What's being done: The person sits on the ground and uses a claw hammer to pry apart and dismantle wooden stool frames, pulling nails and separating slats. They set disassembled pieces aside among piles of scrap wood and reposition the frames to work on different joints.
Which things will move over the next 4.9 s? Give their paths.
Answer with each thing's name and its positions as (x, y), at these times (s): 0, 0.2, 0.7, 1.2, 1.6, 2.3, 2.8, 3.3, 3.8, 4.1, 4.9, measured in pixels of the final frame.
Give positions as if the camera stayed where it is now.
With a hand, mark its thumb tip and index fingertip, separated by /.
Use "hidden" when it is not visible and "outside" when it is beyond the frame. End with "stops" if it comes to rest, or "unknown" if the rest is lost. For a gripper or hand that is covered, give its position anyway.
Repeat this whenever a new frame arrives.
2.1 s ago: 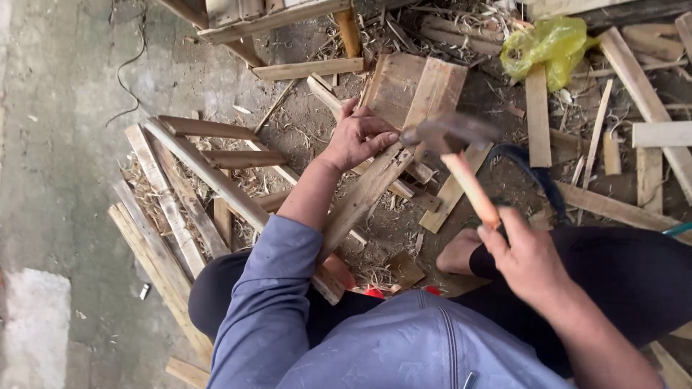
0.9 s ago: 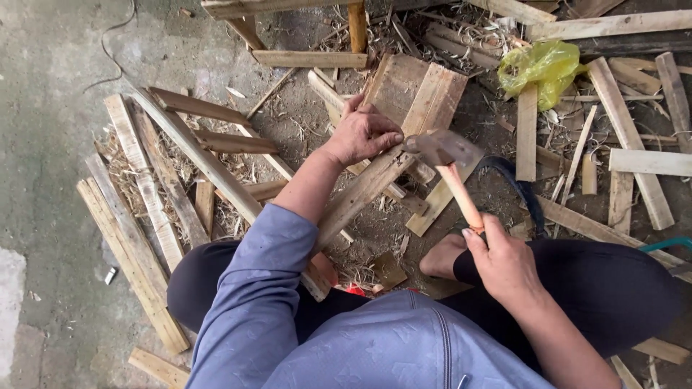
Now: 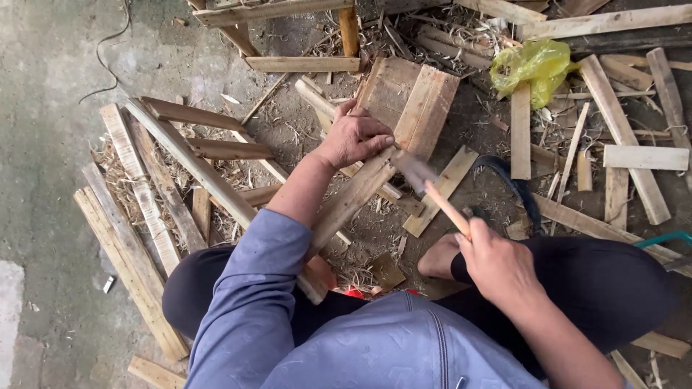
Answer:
claw hammer: (456, 218) (468, 211) (461, 211) (473, 208) (468, 209) (473, 208) (464, 211) (446, 228) (427, 215) (427, 222) (423, 225)
large ladder-like wooden frame with side slat: (238, 186) (238, 191) (236, 189) (236, 188) (240, 182) (272, 188) (259, 200) (258, 196) (257, 198) (261, 202) (253, 204)
small wooden leg frame: (348, 164) (348, 164) (348, 164) (348, 164) (348, 164) (348, 164) (348, 164) (348, 164) (348, 164) (348, 164) (310, 160)
left hand: (391, 142)/(390, 138) (392, 143)/(390, 140) (389, 140)/(387, 136) (384, 138)/(384, 133) (397, 159)/(395, 149) (234, 114)/(222, 104) (208, 157)/(206, 156) (219, 159)/(213, 160) (210, 159)/(208, 163) (202, 158)/(210, 168) (170, 169)/(222, 172)
right hand: (462, 238)/(479, 238) (469, 234)/(481, 230) (457, 233)/(472, 231) (469, 226)/(479, 231) (452, 225)/(459, 230) (456, 222)/(462, 231) (451, 214)/(455, 216) (430, 228)/(433, 239) (418, 214)/(422, 221) (441, 196)/(449, 188) (343, 125)/(336, 117)

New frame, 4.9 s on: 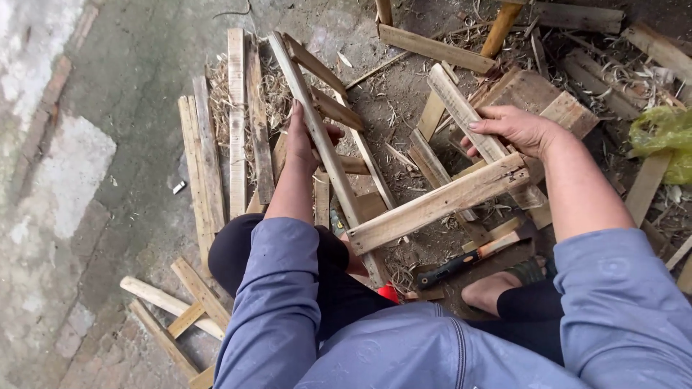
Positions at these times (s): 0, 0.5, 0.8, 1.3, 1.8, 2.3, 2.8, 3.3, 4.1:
large ladder-like wooden frame with side slat: (341, 164) (337, 167) (338, 168) (335, 168) (338, 165) (334, 171) (343, 144) (345, 80) (339, 79)
small wooden leg frame: (460, 151) (469, 147) (472, 153) (477, 149) (477, 151) (477, 149) (502, 144) (529, 110) (507, 95)
left hand: (289, 99)/(330, 122) (296, 109)/(314, 123) (293, 113)/(313, 125) (293, 104)/(313, 122) (295, 99)/(314, 118) (303, 88)/(307, 110) (322, 81)/(321, 93) (335, 99)/(331, 93) (349, 118)/(340, 129)
right hand: (470, 127)/(462, 116) (467, 127)/(465, 118) (463, 127)/(459, 119) (461, 125)/(456, 121) (462, 122)/(456, 121) (456, 113)/(456, 112) (478, 99)/(483, 94) (535, 95)/(498, 87) (493, 127)/(494, 96)

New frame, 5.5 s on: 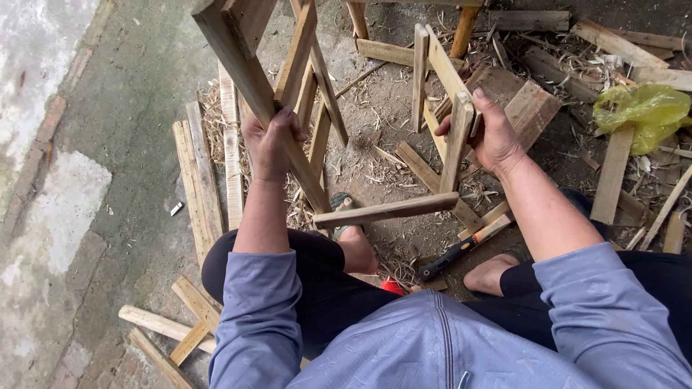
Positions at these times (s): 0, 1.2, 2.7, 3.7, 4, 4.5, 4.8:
large ladder-like wooden frame with side slat: (294, 103) (305, 144) (323, 173) (313, 185) (338, 182) (342, 165) (346, 163)
small wooden leg frame: (441, 113) (450, 134) (433, 154) (425, 150) (412, 148) (424, 137) (452, 137)
left hand: (288, 108)/(289, 128) (272, 47)/(285, 70) (294, 84)/(307, 104) (277, 112)/(280, 125) (374, 126)/(353, 115) (446, 164)/(440, 167) (442, 165)/(442, 168)
right hand: (482, 88)/(453, 104) (459, 47)/(435, 53) (412, 89)/(403, 104) (410, 119)/(414, 136) (405, 127)/(411, 135) (440, 129)/(431, 125) (475, 193)/(469, 160)

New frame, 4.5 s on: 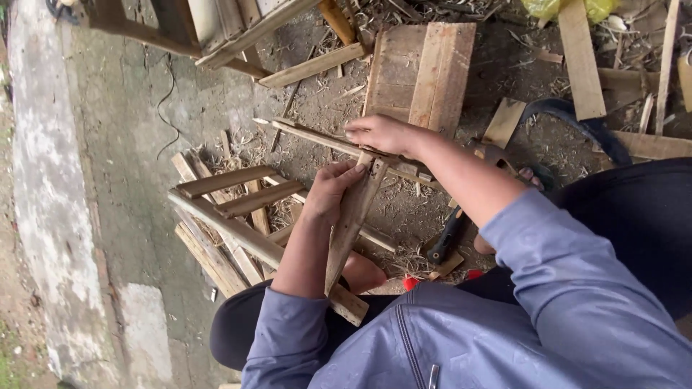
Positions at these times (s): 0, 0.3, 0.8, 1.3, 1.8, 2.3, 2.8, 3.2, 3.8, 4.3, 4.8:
claw hammer: (455, 218) (455, 218) (455, 218) (455, 218) (455, 218) (455, 218) (455, 218) (465, 199) (488, 151) (470, 193) (468, 202)
large ladder-like wooden frame with side slat: (276, 229) (277, 226) (288, 217) (289, 211) (299, 205) (298, 200) (292, 195) (285, 192) (282, 213) (289, 215) (290, 214)
small wooden leg frame: (344, 147) (347, 145) (357, 145) (358, 140) (366, 137) (366, 131) (395, 117) stops
left hand: (364, 167)/(365, 170) (363, 169)/(367, 170) (355, 173)/(363, 171) (355, 179)/(362, 172) (357, 175)/(360, 173) (363, 168)/(365, 167) (357, 162)/(360, 161) (365, 157)/(367, 158) (359, 173)/(361, 189) (352, 177)/(356, 195) (350, 182)/(352, 199)
right hand: (345, 136)/(344, 132) (400, 182)/(383, 150) (407, 184)/(392, 153) (405, 185)/(391, 157) (405, 188)/(390, 156) (402, 166)/(384, 150) (430, 140)/(422, 133) (451, 207)/(457, 218) (478, 144)/(484, 149) (462, 199)/(452, 198) (460, 220)/(449, 203)

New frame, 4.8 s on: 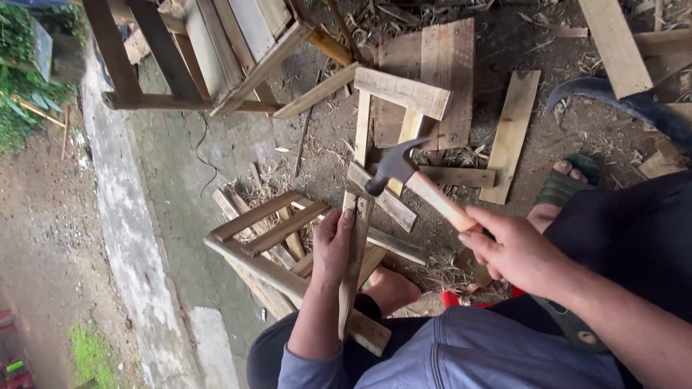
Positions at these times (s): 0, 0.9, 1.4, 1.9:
claw hammer: (469, 225) (486, 206) (468, 227) (475, 224)
large ladder-like wooden frame with side slat: (297, 254) (297, 250) (298, 249) (307, 231)
left hand: (350, 214)/(355, 230) (350, 216)/(355, 230) (349, 217)/(350, 236) (346, 228)/(356, 230)
right hand: (467, 242)/(454, 223) (477, 217)/(466, 209) (464, 237)/(451, 228) (485, 249)/(469, 221)

